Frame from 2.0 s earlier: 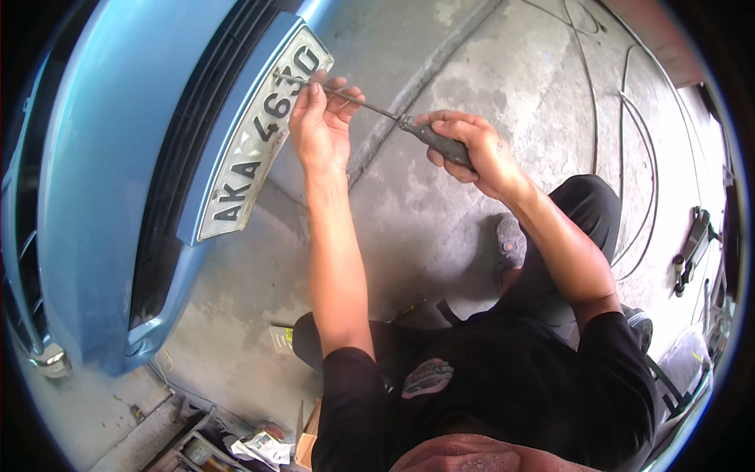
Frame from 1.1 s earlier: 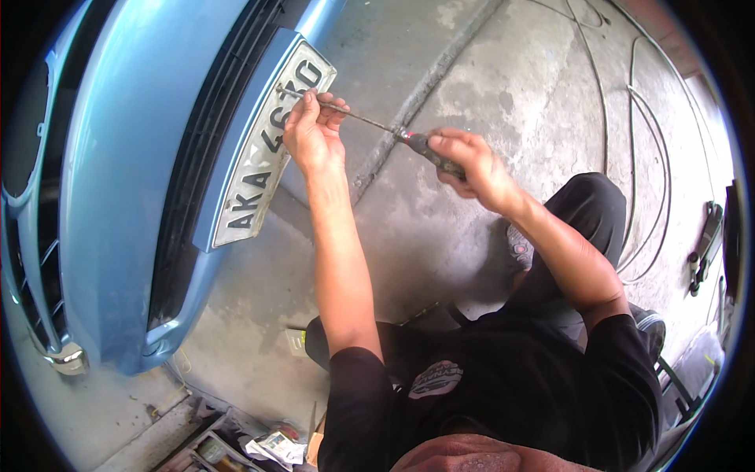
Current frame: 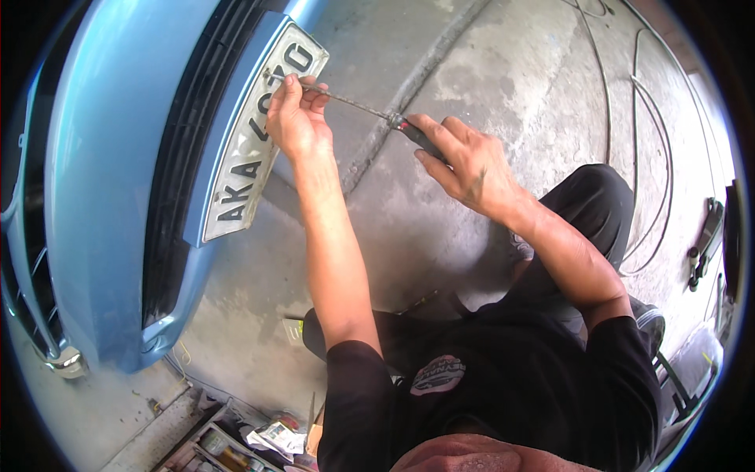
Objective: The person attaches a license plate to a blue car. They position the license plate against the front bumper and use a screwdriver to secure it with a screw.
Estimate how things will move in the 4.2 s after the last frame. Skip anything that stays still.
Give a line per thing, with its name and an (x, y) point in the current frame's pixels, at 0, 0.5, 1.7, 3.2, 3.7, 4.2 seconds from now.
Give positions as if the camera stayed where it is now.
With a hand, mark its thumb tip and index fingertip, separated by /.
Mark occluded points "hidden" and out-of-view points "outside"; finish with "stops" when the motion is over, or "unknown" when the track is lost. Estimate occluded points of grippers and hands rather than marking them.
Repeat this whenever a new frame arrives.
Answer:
left hand: (289, 79)/(295, 75) (283, 78)/(289, 75) (277, 77)/(280, 73) stops
right hand: (422, 157)/(414, 123) (424, 146)/(416, 133) (422, 151)/(415, 116) (430, 123)/(412, 125) (426, 127)/(410, 123) (426, 120)/(407, 136)

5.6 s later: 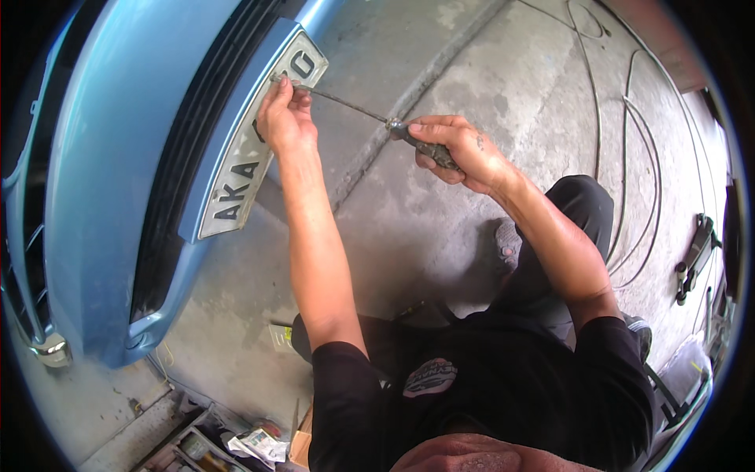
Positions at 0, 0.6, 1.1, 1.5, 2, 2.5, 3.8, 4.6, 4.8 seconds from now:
right hand: (415, 130)/(405, 135) (416, 130)/(405, 129) (410, 137)/(403, 123) (411, 137)/(403, 129) (413, 131)/(404, 128) (414, 136)/(406, 133) (417, 139)/(405, 109) (411, 142)/(410, 114) (411, 136)/(408, 121)

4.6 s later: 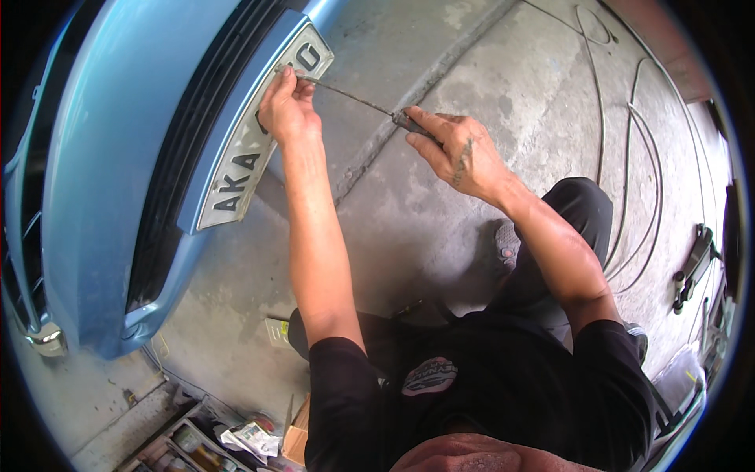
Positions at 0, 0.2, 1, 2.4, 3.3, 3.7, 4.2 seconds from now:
long screwdriver with dark handle: (396, 117) (395, 119) (394, 125) (385, 150) (337, 217) (343, 209) (338, 213)
left hand: (287, 71)/(287, 67) (287, 71)/(287, 67) (288, 69)/(289, 64) (287, 81)/(288, 78) (235, 182)/(238, 169) stops
right hand: (414, 139)/(413, 112) (414, 133)/(412, 118) (408, 144)/(406, 113) (404, 164)/(393, 162) (371, 237)/(340, 218) (383, 228)/(342, 213) (373, 233)/(338, 219)

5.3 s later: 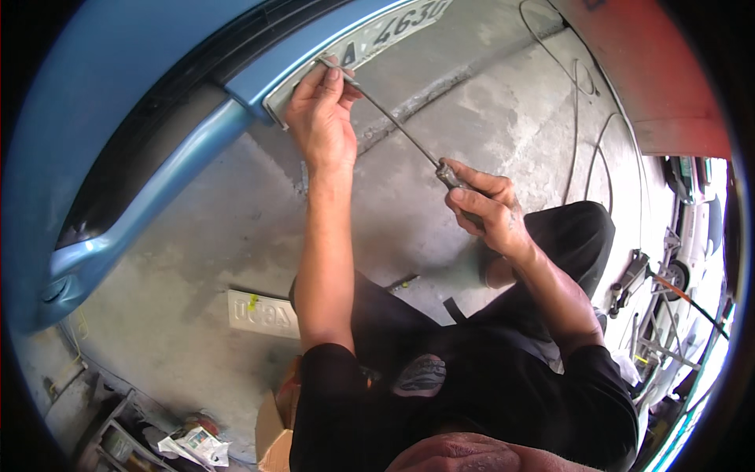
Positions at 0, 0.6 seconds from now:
long screwdriver with dark handle: (438, 166) (464, 181)
left hand: (335, 71)/(334, 58) (301, 117)/(305, 123)
right hand: (457, 194)/(443, 170) (471, 207)/(469, 181)

